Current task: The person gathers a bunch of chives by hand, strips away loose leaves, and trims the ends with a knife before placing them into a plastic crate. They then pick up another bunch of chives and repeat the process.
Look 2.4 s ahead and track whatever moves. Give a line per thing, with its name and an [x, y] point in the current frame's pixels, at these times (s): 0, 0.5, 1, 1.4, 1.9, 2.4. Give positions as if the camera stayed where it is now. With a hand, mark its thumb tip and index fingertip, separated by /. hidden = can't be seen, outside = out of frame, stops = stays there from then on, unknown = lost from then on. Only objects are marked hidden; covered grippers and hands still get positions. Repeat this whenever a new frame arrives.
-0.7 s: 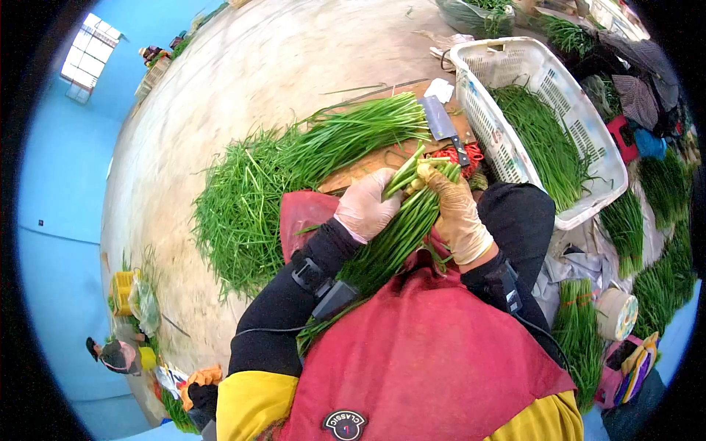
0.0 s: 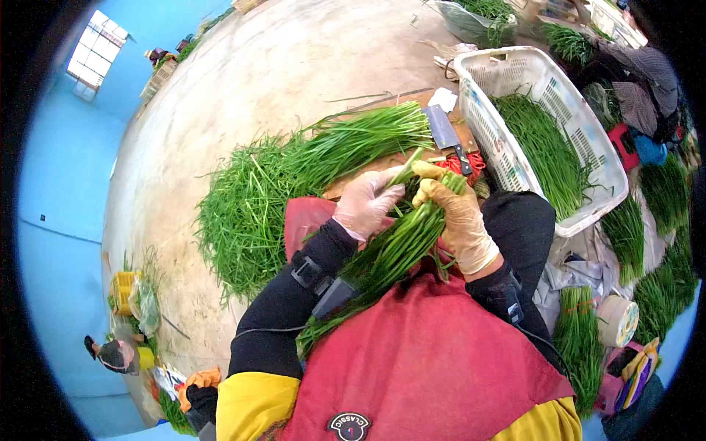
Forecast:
left hand: [403, 186]/[406, 172] [404, 195]/[410, 178] [401, 192]/[405, 184] [406, 189]/[404, 185] [411, 202]/[411, 200] [413, 215]/[419, 206]
right hand: [428, 179]/[420, 168] [433, 187]/[425, 176] [435, 186]/[428, 174] [425, 183]/[421, 169] [432, 184]/[423, 168] [460, 171]/[450, 164]

